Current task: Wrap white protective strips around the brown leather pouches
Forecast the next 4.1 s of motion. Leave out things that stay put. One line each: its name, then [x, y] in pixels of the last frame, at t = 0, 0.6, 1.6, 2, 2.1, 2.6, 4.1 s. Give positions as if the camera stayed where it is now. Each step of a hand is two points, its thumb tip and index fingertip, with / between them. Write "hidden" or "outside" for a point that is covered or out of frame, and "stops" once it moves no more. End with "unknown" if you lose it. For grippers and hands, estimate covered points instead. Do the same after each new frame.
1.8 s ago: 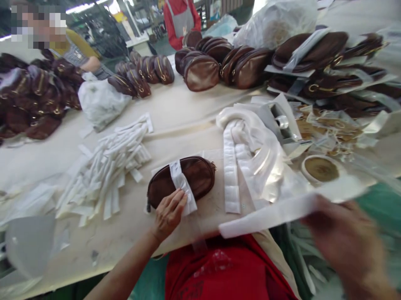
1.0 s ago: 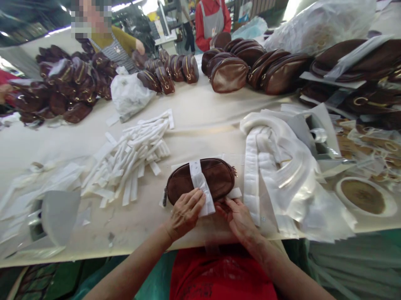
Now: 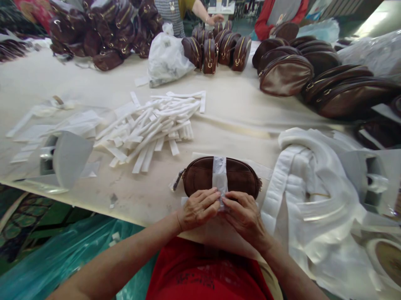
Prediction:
white-wrapped pouch strap: [220, 183] [220, 184] [220, 197] [220, 204] [220, 204] [222, 212] [217, 182]
left hand: [217, 209]/[221, 205] [220, 210]/[223, 204] [218, 212]/[225, 207] [220, 212]/[225, 209] [221, 213]/[226, 210] [222, 212]/[224, 209] [218, 200]/[215, 180]
right hand: [225, 210]/[221, 200] [225, 207]/[220, 200] [223, 249]/[214, 247] [226, 258]/[215, 254] [230, 264]/[217, 256] [240, 286]/[224, 275] [216, 171]/[215, 176]

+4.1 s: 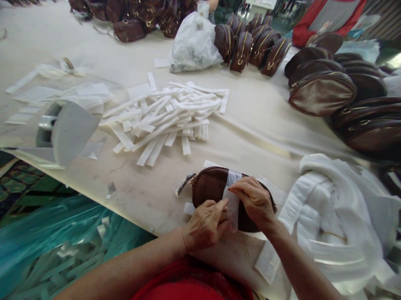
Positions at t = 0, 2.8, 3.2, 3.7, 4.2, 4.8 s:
white-wrapped pouch strap: [232, 200] [243, 202] [241, 203] [233, 199] stops
left hand: [230, 222]/[232, 199] [240, 215]/[251, 201] [237, 209]/[249, 200] [237, 211]/[241, 198] stops

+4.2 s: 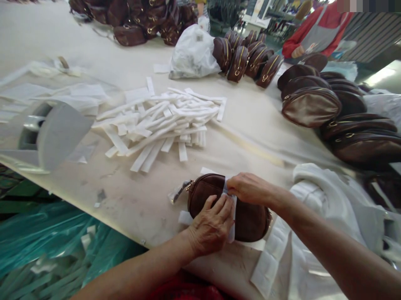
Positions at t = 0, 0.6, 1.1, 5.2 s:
brown leather pouch: [228, 208] [228, 206] [228, 204] [395, 176]
white-wrapped pouch strap: [230, 207] [229, 207] [229, 201] [385, 169]
left hand: [231, 223]/[236, 207] [231, 222]/[235, 206] [231, 226]/[231, 220] unknown
right hand: [232, 191]/[231, 197] [234, 179]/[232, 178] [233, 213]/[222, 204] [245, 223]/[246, 208]

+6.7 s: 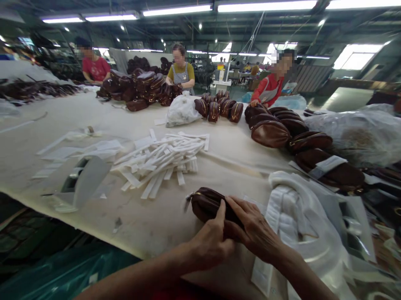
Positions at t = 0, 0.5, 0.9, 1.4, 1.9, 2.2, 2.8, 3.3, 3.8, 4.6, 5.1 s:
brown leather pouch: [217, 210] [218, 216] [204, 208] [217, 213] [217, 213] [223, 214] [226, 216] [227, 212] stops
white foam strip: hidden hidden [179, 175] [187, 172] [222, 199] [221, 200] [227, 209] [231, 206] stops
white-wrapped pouch strap: [193, 216] [200, 244] [199, 245] [198, 245] [198, 245] [202, 249] [207, 248] [213, 247] [219, 237] [215, 240] [211, 243]
clear plastic band: hidden hidden hidden hidden hidden hidden hidden hidden [268, 205] [262, 205] [260, 203]
left hand: [227, 238]/[225, 199] [222, 213]/[217, 204] [223, 216]/[216, 209] [220, 212]/[219, 203] [214, 213]/[214, 208] [215, 214]/[214, 208] [220, 215]/[223, 202] [227, 210]/[224, 203] stops
right hand: [227, 221]/[223, 199] [223, 208]/[218, 203] [182, 183]/[178, 180] [202, 182]/[195, 179] [251, 212]/[247, 207] [251, 210]/[243, 204] [249, 220]/[241, 212] [244, 221]/[243, 213] outside/[383, 297] [272, 203]/[273, 215] [270, 213]/[272, 219]

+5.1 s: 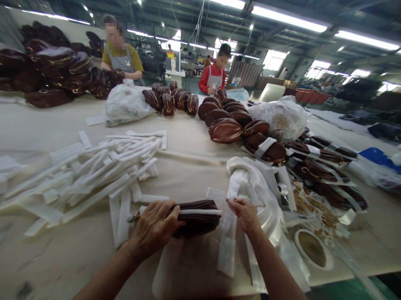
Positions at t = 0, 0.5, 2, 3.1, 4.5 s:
white-wrapped pouch strap: [168, 265] [162, 269] [176, 246] [184, 229] [188, 225]
clear plastic band: [217, 196] [212, 192] hidden [168, 275] [185, 283]
left hand: [182, 218]/[181, 211] [182, 219]/[180, 211] [175, 193]/[176, 188] unknown
right hand: [229, 199]/[231, 204] [220, 178]/[223, 174] [184, 261]/[186, 258] [176, 195]/[178, 191] [196, 236]/[181, 235]

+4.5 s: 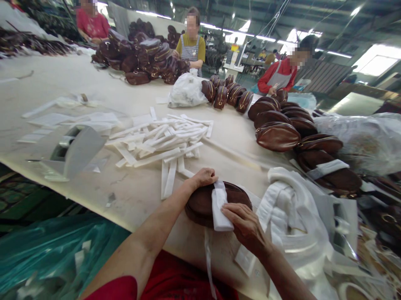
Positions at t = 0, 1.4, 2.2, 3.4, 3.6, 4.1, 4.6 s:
left hand: [219, 178]/[215, 178] [217, 221]/[222, 216] [215, 224]/[219, 221] [205, 223]/[215, 222] stops
right hand: [231, 218]/[219, 210] [239, 225]/[225, 213] [227, 226]/[220, 223] [227, 228]/[219, 222] [222, 222]/[221, 218] [217, 211]/[217, 193] [218, 226]/[217, 206]

